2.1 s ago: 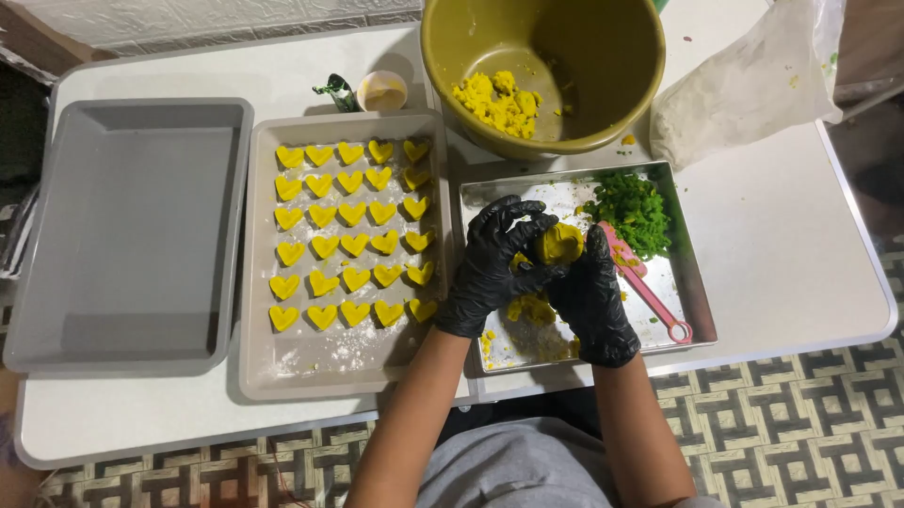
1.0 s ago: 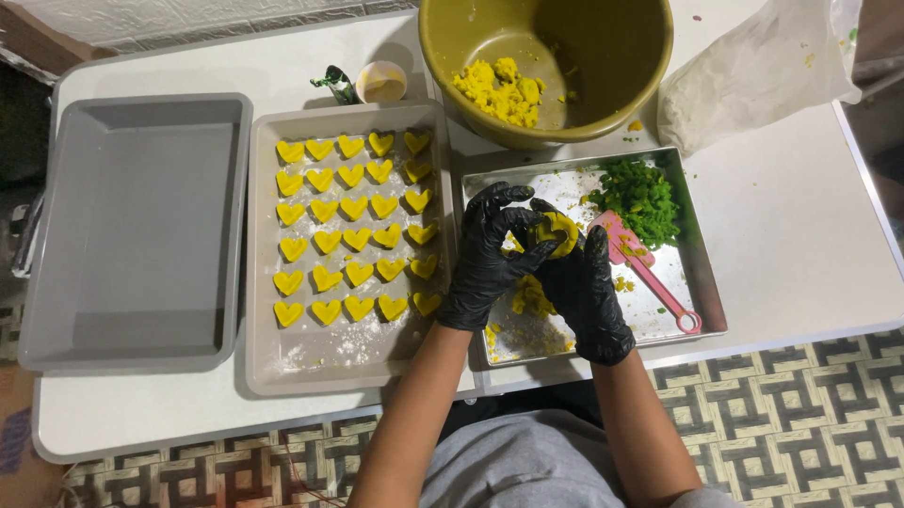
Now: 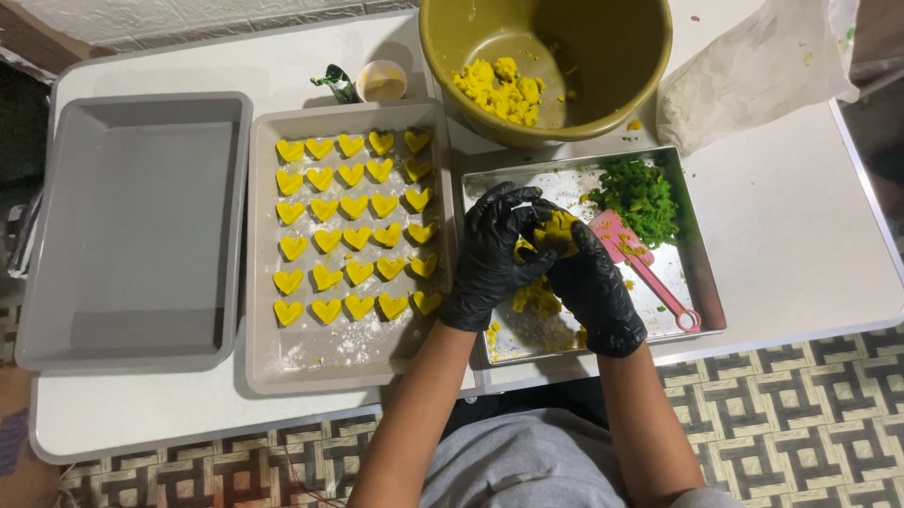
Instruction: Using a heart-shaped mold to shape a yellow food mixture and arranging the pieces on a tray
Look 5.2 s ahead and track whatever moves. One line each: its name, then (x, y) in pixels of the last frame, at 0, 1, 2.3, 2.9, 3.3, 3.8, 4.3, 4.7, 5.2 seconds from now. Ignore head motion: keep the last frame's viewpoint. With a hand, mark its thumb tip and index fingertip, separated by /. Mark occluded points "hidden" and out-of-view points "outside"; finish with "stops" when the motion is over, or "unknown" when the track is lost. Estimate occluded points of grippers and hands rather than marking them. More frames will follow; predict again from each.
heart-shaped metal mold: (548, 236) (542, 234) (555, 250) (552, 245) (555, 241) (549, 237) (550, 239) (551, 239) (565, 241)
left hand: (556, 247)/(548, 208) (549, 252)/(532, 215) (566, 267)/(560, 223) (555, 256)/(556, 219) (554, 249)/(554, 216) (549, 248)/(546, 213) (555, 250)/(554, 220) (556, 250)/(553, 213) (569, 253)/(568, 215)
right hand: (571, 203)/(546, 206) (567, 240)/(579, 230) (545, 261)/(550, 221) (542, 243)/(550, 222) (566, 222)/(568, 216) (522, 252)/(537, 226) (524, 239)/(536, 236) (513, 243)/(531, 222) (553, 248)/(565, 207)

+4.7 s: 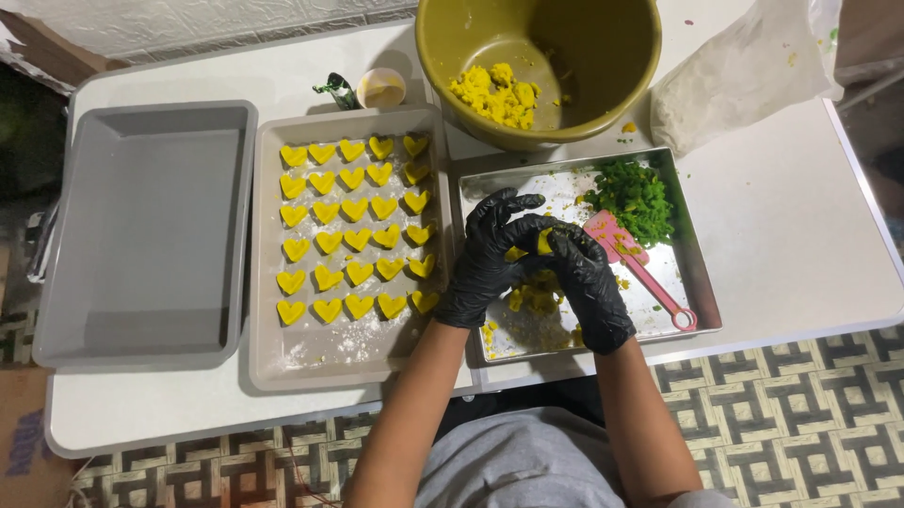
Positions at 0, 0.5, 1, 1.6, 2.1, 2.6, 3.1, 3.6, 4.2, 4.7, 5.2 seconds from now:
heart-shaped metal mold: (548, 241) (562, 242) (577, 249) (583, 252) (575, 251) (566, 251) (564, 252) (558, 257) (214, 390) (181, 427) (197, 413)
yellow dough piece: (547, 241) (559, 241) (574, 245) (580, 249) (573, 249) (566, 250) (565, 251) (553, 255) (510, 274) (294, 351) (302, 355)
left hand: (553, 251)/(549, 215) (566, 254)/(564, 217) (577, 253)/(580, 229) (571, 256)/(583, 238) (562, 250)/(578, 234) (560, 254)/(565, 232) (563, 255)/(569, 237) (564, 267)/(556, 232) (238, 376)/(182, 386) (204, 409)/(141, 422) (221, 397)/(168, 403)
right hand: (511, 245)/(529, 225) (550, 250)/(561, 210) (565, 245)/(574, 233) (570, 250)/(576, 234) (560, 249)/(568, 233) (552, 253)/(562, 237) (556, 263)/(565, 233) (556, 258)/(546, 234) (504, 292)/(502, 262) (281, 366)/(278, 327) (292, 362)/(292, 336)

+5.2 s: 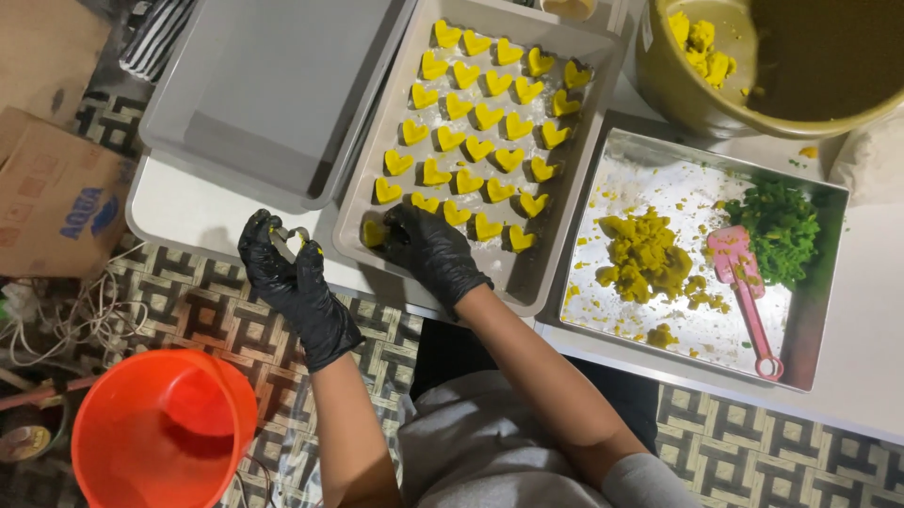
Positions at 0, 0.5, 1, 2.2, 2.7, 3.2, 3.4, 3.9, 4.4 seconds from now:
heart-shaped metal mold: (290, 243) (556, 182) (686, 191) (681, 179) stops
yellow dough lump: hidden hidden (679, 255) (771, 246) (751, 263) (735, 244) (739, 231) (754, 278) (749, 269)
left hand: (315, 238)/(269, 222) (591, 215)/(564, 149) (696, 210)/(696, 160) (691, 199)/(688, 153) stops
right hand: (384, 236)/(390, 212) (672, 278)/(699, 217) (641, 260)/(674, 231) (772, 237)/(775, 217) (789, 252)/(761, 223) (740, 243)/(744, 218) (750, 231)/(749, 213) (804, 225)/(757, 263) (831, 241)/(762, 209)

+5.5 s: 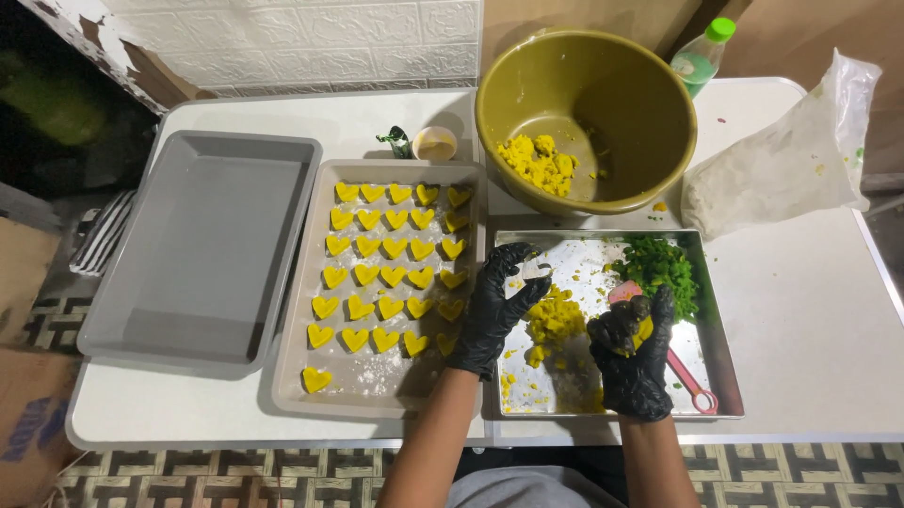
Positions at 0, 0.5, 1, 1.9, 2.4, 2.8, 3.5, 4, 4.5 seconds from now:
yellow dough lump: (637, 332) (626, 308) (610, 307) (603, 308) (644, 327) (612, 290) (606, 302) (658, 334) (627, 305)
right hand: (668, 296)/(641, 316) (664, 295)/(611, 274) (638, 282)/(612, 287) (587, 317)/(599, 284) (675, 290)/(644, 321) (626, 292)/(608, 289) (606, 293)/(610, 269) (702, 316)/(671, 304) (655, 292)/(620, 283)

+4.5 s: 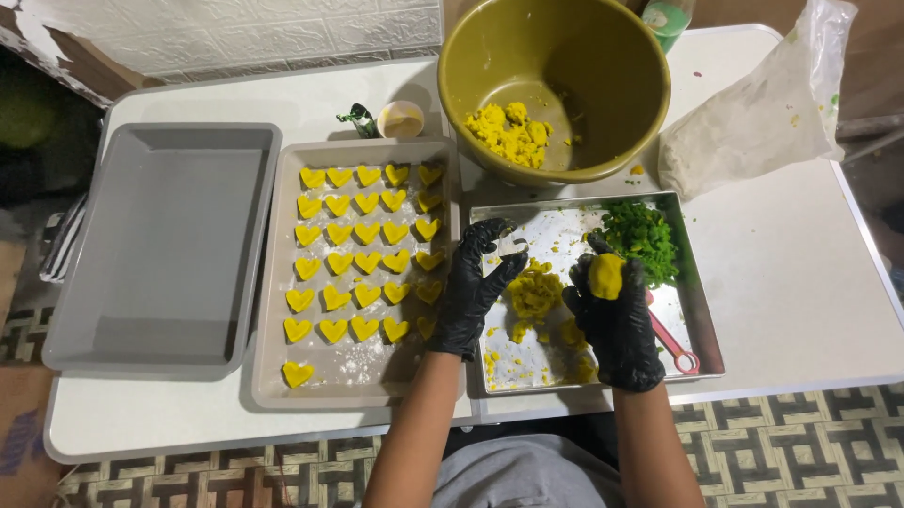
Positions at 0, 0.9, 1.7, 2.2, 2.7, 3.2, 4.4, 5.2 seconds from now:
yellow dough lump: (606, 275) (613, 292) (617, 294) (614, 282) (576, 276) (619, 308) (582, 278) (578, 285)
right hand: (632, 260)/(598, 253) (653, 263)/(615, 258) (646, 263)/(617, 269) (596, 269)/(599, 266) (586, 272)/(570, 248) (655, 268)/(628, 303) (598, 260)/(573, 244) (568, 291)/(571, 270)

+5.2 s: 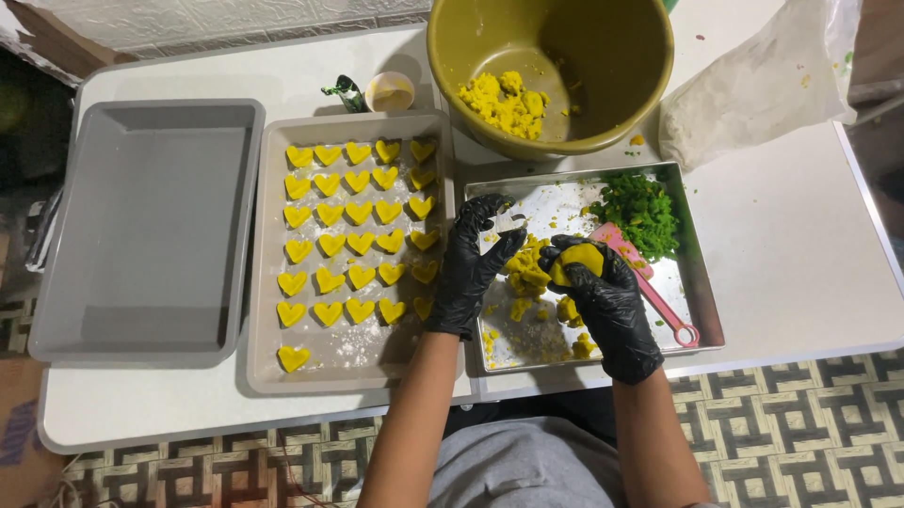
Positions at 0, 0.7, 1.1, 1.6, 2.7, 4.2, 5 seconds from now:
heart-shaped metal mold: (510, 222) (510, 222) (513, 224) (553, 250) (545, 246) (558, 255) (552, 255)
yellow dough lump: (578, 262) (570, 263) (572, 251) (551, 252) (547, 245) (561, 256) (557, 259)
left hand: (523, 236)/(506, 203) (521, 236)/(503, 203) (526, 239)/(507, 202) (557, 271)/(556, 224) (548, 256)/(544, 226) (560, 268)/(559, 233) (550, 277)/(545, 225)
right hand: (568, 268)/(570, 246) (581, 247)/(570, 241) (553, 255)/(560, 240) (584, 235)/(554, 227) (596, 232)/(549, 222) (537, 278)/(549, 249) (559, 267)/(571, 234)

